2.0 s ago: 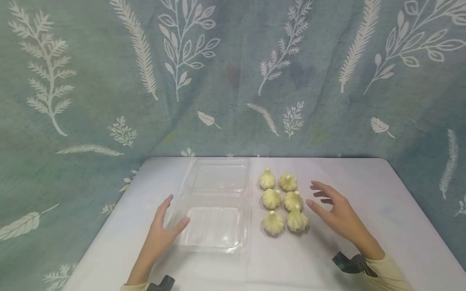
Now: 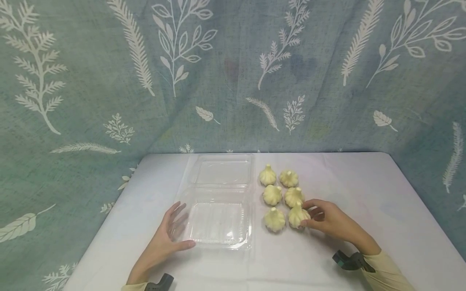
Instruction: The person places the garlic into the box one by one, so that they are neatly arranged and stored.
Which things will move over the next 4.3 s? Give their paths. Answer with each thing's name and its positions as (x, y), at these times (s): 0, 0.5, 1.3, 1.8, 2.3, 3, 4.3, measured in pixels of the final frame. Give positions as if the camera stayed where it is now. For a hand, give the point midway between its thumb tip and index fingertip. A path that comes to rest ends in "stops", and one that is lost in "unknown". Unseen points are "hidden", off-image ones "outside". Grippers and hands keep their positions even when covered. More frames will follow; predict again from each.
garlic bulb: (298, 217) (298, 217) (299, 215) (296, 209) (287, 200) (266, 187) (227, 183)
right hand: (292, 215) (291, 216) (293, 215) (291, 210) (281, 201) (261, 189) (220, 184)

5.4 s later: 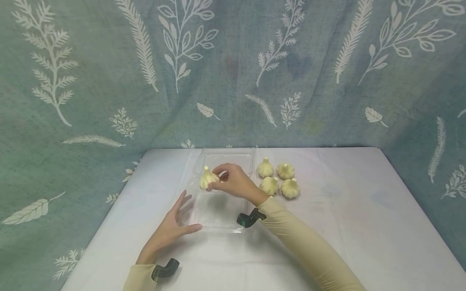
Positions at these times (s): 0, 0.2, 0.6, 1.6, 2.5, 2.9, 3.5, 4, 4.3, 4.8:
garlic bulb: (208, 179) (207, 182) (204, 186) (203, 194) stops
right hand: (202, 181) (200, 183) (196, 187) (195, 196) (197, 200) (197, 201) (194, 197) (198, 181) (204, 173) (233, 163)

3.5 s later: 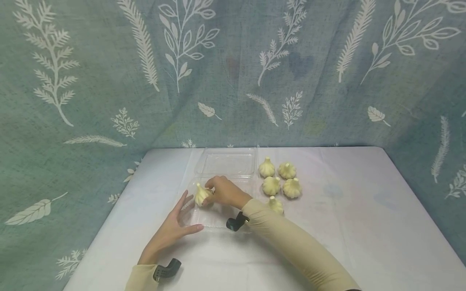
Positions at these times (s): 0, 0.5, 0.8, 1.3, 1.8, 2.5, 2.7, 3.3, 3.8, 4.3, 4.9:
right hand: (195, 197) (199, 181) (205, 173) (234, 163) (263, 160) (290, 163) (291, 166) (294, 172) (290, 180) (287, 184) (287, 185)

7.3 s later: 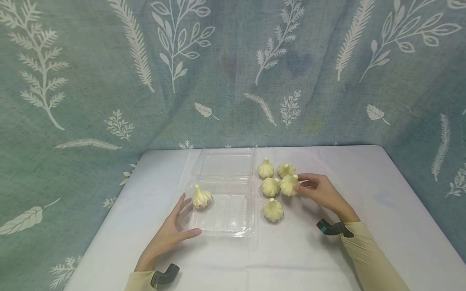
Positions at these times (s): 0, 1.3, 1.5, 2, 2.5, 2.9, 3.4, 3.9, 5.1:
garlic bulb: (289, 185) (272, 179) (268, 179) (253, 180) (239, 184) (227, 187) (216, 194) (206, 203) (201, 217)
right hand: (285, 183) (269, 175) (264, 176) (251, 177) (237, 179) (224, 183) (213, 190) (203, 200) (194, 214)

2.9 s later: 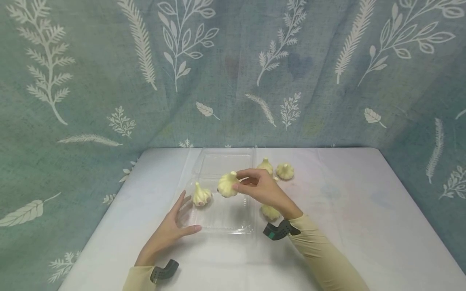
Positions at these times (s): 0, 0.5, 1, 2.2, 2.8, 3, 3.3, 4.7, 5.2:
garlic bulb: (228, 185) (217, 191) (207, 201) (201, 214) stops
right hand: (225, 181) (214, 187) (204, 197) (194, 211) (193, 214) (193, 215) (192, 215) (216, 189) (248, 167)

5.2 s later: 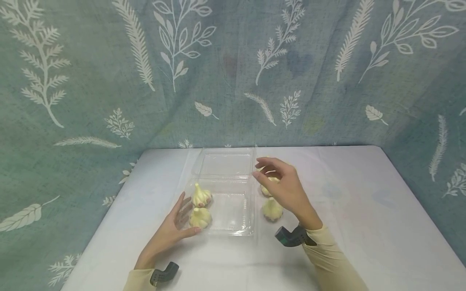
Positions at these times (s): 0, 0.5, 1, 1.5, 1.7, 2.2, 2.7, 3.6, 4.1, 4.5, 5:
right hand: (247, 167) (284, 150) (293, 152) (292, 158) (291, 161) (286, 169) (281, 171) (281, 171) (281, 172) (282, 170) (280, 165)

